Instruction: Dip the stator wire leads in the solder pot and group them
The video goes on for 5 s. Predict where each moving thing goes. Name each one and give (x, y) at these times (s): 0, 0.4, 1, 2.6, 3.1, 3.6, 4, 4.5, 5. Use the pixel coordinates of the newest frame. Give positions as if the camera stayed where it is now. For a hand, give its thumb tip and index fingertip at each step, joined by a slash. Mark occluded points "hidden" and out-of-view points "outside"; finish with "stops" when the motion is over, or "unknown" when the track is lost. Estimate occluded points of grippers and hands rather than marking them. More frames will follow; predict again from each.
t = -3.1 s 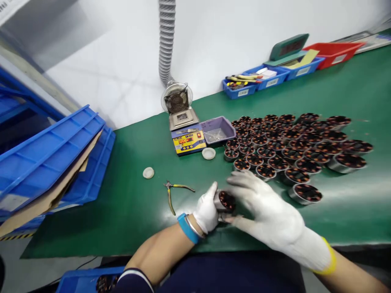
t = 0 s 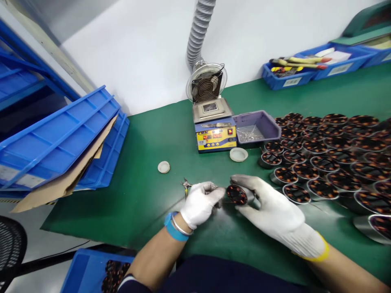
copper-wound metal stator: (239, 195) (257, 151) (240, 155) (208, 105) (221, 125) (239, 153) (260, 186) (233, 215) (233, 215)
copper-wound metal stator: (296, 194) (296, 194) (296, 194) (296, 194) (296, 194) (296, 194) (296, 194) (296, 194) (229, 195)
thin dark metal hand tool: (226, 204) (230, 208) hidden hidden hidden hidden (222, 203) (211, 189) (209, 194)
left hand: (229, 186)/(216, 199) (243, 208)/(236, 209) (249, 218)/(244, 214) (249, 226)/(239, 215) (245, 221)/(237, 210) (244, 219)/(238, 214) (232, 204)/(231, 202) (201, 178)/(199, 174) (200, 170)/(205, 175)
right hand: (239, 201)/(233, 179) (255, 153)/(255, 141) (239, 160)/(238, 147) (200, 98)/(218, 100) unknown

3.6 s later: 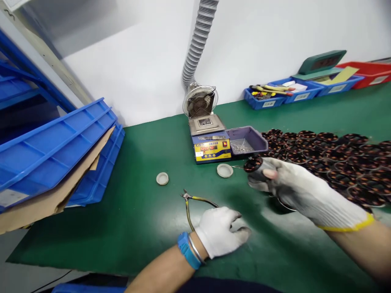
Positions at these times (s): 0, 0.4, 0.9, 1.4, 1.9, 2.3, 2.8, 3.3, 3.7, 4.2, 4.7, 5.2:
copper-wound metal stator: (238, 164) (261, 195) (237, 227) stops
copper-wound metal stator: (290, 202) (290, 202) (290, 202) (234, 205) (197, 194) (211, 203) (211, 202) (205, 194) (223, 205) (236, 203) (234, 209) (238, 210)
thin dark metal hand tool: hidden (225, 215) (214, 200) (214, 205) hidden hidden hidden hidden hidden (208, 202) hidden hidden
left hand: (248, 231)/(241, 226) (235, 215)/(234, 213) (205, 189)/(201, 186) (204, 181)/(207, 186) (189, 180)/(204, 190) (189, 187)/(192, 195) (189, 183)/(196, 194) (212, 200)/(202, 179) (228, 217)/(207, 182) (214, 197)/(211, 205) (220, 196)/(213, 211) (224, 205)/(214, 215)

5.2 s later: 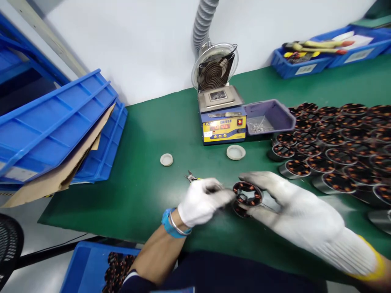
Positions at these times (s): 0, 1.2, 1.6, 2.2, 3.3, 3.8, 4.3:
copper-wound metal stator: (247, 194) (250, 141) (249, 142) (215, 86) hidden (285, 164) (264, 220)
left hand: (232, 189)/(219, 198) (223, 179)/(222, 178) (225, 182)/(225, 181) (237, 192)/(231, 183) (234, 189)/(229, 181) (222, 175)/(220, 173) (222, 173)/(220, 173)
right hand: (246, 196)/(238, 180) (243, 145)/(252, 135) (247, 144)/(244, 142) (214, 84)/(220, 78) unknown

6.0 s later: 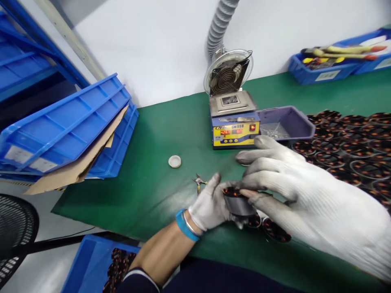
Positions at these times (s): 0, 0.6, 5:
copper-wound metal stator: (239, 203) (246, 198) hidden
left hand: (225, 174)/(239, 196) (265, 215)/(246, 186) (232, 183)/(231, 180)
right hand: (246, 186)/(240, 190) (246, 201)/(237, 178) unknown

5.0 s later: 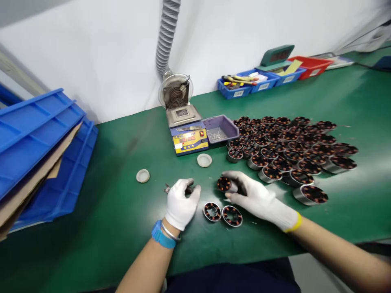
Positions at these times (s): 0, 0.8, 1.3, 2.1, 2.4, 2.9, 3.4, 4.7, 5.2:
copper-wound metal stator: hidden (206, 181) (193, 199) (187, 192) (196, 195) (206, 192) (199, 196) (212, 152) (193, 124)
left hand: (195, 186)/(194, 184) (189, 181)/(195, 180) (184, 181)/(199, 196) (184, 187)/(191, 178) (209, 202)/(199, 185) (193, 188)/(191, 200) (186, 186)/(183, 205) (185, 176)/(185, 186) (199, 187)/(196, 189)

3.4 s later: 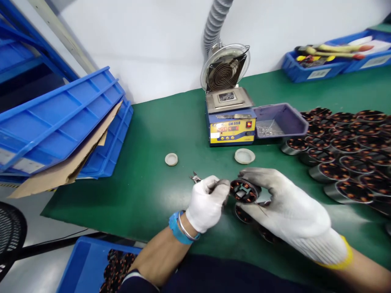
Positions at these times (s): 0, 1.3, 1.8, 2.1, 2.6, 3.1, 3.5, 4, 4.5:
copper-wound metal stator: (244, 191) (261, 145) (243, 108) (231, 84) (229, 89) (274, 134) (257, 193) stops
copper-wound metal stator: (294, 146) (294, 146) (294, 146) (294, 146) (294, 146) (294, 146) (294, 146) (254, 171) (231, 194)
thin dark metal hand tool: hidden (219, 185) (223, 188) (225, 189) (228, 190) (226, 189) (224, 187) (224, 188) hidden
left hand: (229, 177)/(217, 195) (219, 166)/(217, 177) (235, 182)/(230, 183) (242, 188)/(234, 186) (240, 185)/(233, 183) (238, 187)/(231, 181) (235, 185)/(231, 181) (229, 174)/(231, 176) (220, 173)/(236, 192)
right hand: (243, 193)/(243, 178) (260, 146)/(254, 148) unknown

